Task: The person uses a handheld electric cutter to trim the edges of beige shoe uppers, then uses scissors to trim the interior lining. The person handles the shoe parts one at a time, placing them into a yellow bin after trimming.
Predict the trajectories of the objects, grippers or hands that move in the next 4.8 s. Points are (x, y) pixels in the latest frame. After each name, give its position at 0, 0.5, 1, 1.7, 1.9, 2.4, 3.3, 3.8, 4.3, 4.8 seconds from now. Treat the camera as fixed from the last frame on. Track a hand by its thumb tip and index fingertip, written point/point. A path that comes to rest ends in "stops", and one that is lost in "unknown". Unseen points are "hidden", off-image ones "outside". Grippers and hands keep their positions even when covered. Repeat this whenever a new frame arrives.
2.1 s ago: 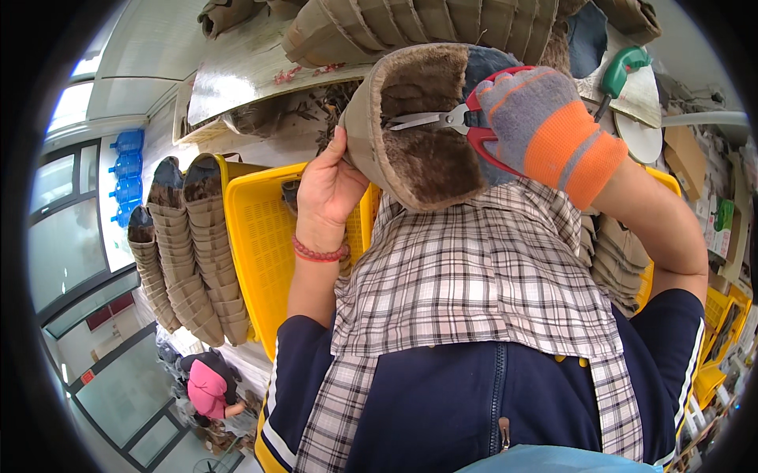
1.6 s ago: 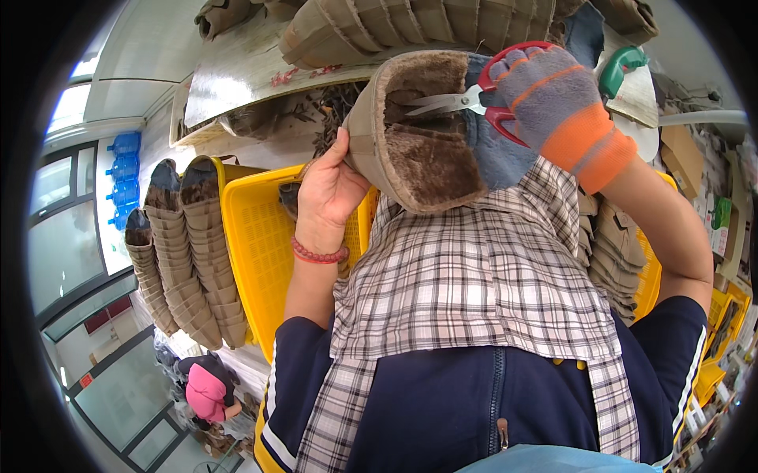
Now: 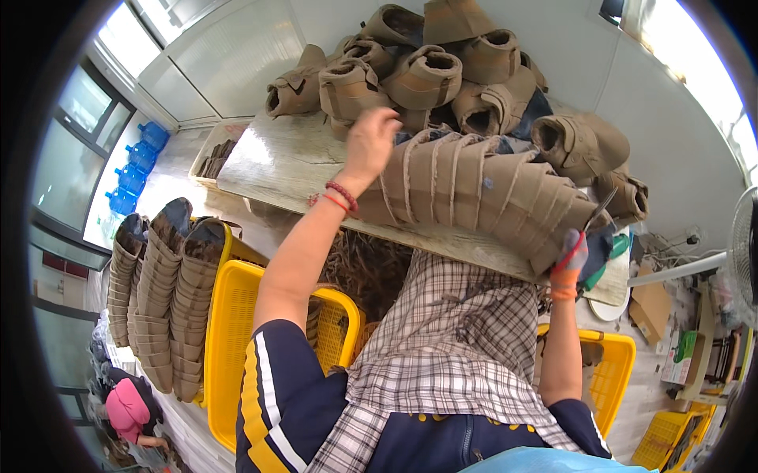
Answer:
red-handled scissors: (584, 231) (611, 286) (488, 306) (452, 306) (465, 304) (465, 295) (625, 290) (593, 240) (632, 299) (526, 300)
beige fur-lined shoe upper: (568, 234) (590, 256) stops
beige fur-lined shoe upper: (351, 86) (282, 80) (405, 276) (424, 301) (423, 300) (432, 301) (633, 319) (590, 250) (591, 297) (591, 297)
beige fur-lined shoe upper: (356, 123) (356, 123) (356, 123) (356, 123) (356, 123) (356, 123) (356, 123) (356, 123) (280, 83) (361, 258)
left hand: (395, 124)/(391, 111) (239, 64)/(244, 61) (319, 257)/(343, 248) (355, 274)/(382, 266) (354, 277)/(379, 268) (360, 275)/(383, 271) (448, 141)/(435, 109) (431, 138)/(427, 127) (278, 90)/(270, 84) (267, 257)/(287, 242)
right hand: (570, 234)/(568, 228) (602, 289)/(593, 275) (505, 325)/(518, 303) (486, 323)/(493, 309) (498, 313)/(502, 297) (501, 296)/(499, 284) (606, 281)/(626, 275) (577, 232)/(579, 223) (622, 301)/(613, 282) (534, 321)/(552, 296)

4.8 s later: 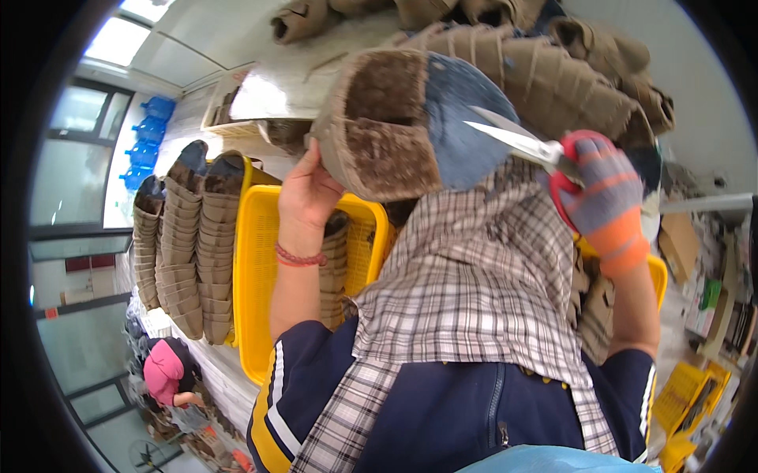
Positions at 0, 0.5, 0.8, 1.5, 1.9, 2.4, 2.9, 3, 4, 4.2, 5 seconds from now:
red-handled scissors: (550, 154) (511, 189) (498, 182) (490, 188) (522, 180) (648, 217) (628, 126) (620, 139) (639, 219) (636, 219) (492, 232)
beige fur-lined shoe upper: (403, 124) (467, 190) (468, 192) (468, 193) (471, 193) (637, 191) (633, 139) (620, 140) (642, 138) stops
beige fur-lined shoe upper: outside outside outside outside outside outside outside outside outside (336, 20) (447, 224)
left hand: (312, 139)/(329, 128) (401, 177)/(415, 172) (404, 179)/(419, 174) (402, 178)/(416, 174) (402, 179)/(417, 173) (522, 107)/(515, 100) (481, 48)/(468, 39) (468, 35)/(458, 28) (292, 3)/(301, 5) (263, 55)/(280, 40) (388, 204)/(411, 198)
right hand: (560, 176)/(571, 148) (530, 201)/(539, 182) (528, 182)/(527, 175) (522, 201)/(526, 187) (538, 195)/(549, 173) (603, 205)/(621, 195) (599, 128)/(606, 109) (595, 135)/(600, 122) (638, 209)/(632, 205) (620, 228)/(623, 210) (507, 246)/(516, 227)

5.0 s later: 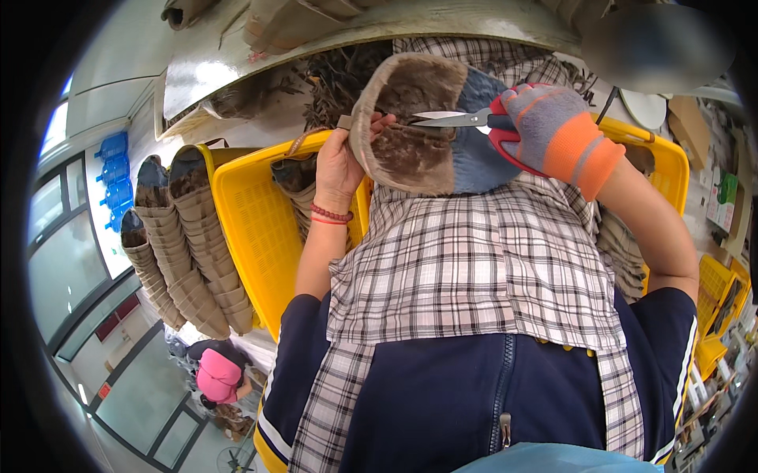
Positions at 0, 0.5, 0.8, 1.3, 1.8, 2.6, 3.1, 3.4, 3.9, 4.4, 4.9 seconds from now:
red-handled scissors: (480, 119) (451, 125) (453, 123) (458, 93) (526, 82) (662, 25) (655, 35) (684, 87) (694, 106) (510, 65) (454, 143)
beige fur-lined shoe upper: (424, 124) (422, 128) (424, 128) (429, 119) (439, 116) (656, 37) (653, 39) (672, 58) (685, 63) stops
beige fur-lined shoe upper: (186, 11) (186, 11) (186, 11) (186, 11) (186, 11) (186, 11) (186, 11) (179, 1) (134, 65) (392, 87) (409, 137)
left hand: (350, 125)/(374, 109) (355, 129)/(379, 112) (354, 128)/(379, 111) (351, 124)/(375, 105) (355, 124)/(380, 105) outside outside (177, 23)/(162, 29) (89, 143)/(92, 132) (268, 149)/(294, 121) (319, 158)/(338, 142)
right hand: (503, 132)/(508, 108) (477, 128)/(487, 118) (485, 129)/(492, 117) (492, 89)/(486, 75) (519, 108)/(533, 87) (620, 19)/(630, 10) (630, 31)/(631, 18) (682, 76)/(661, 58) (686, 120)/(675, 87) (552, 93)/(561, 52) (490, 154)/(485, 126)

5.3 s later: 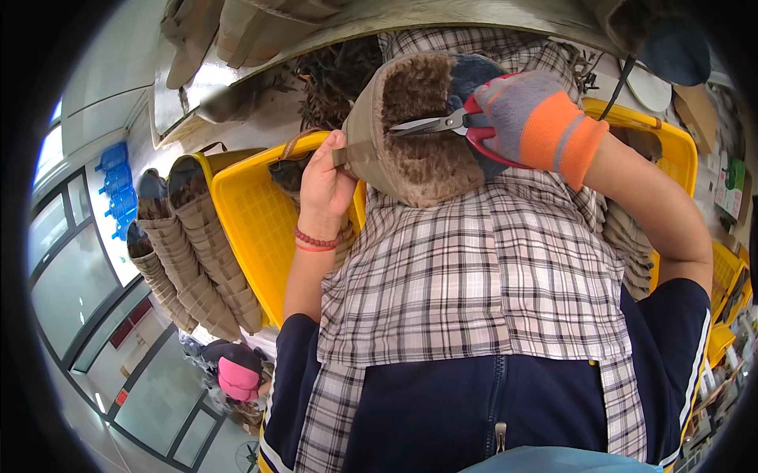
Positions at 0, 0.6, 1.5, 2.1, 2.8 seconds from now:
red-handled scissors: (455, 122) (458, 113) (466, 87) (639, 103) hidden
beige fur-lined shoe upper: (417, 128) (417, 130) (419, 114) (505, 76) (645, 27)
left hand: (335, 138)/(352, 126) (333, 138)/(351, 127) (336, 127)/(356, 113) (451, 58)/(460, 65) outside
right hand: (489, 127)/(494, 111) (493, 119)/(497, 99) (491, 100)/(494, 68) (553, 117)/(576, 56) outside

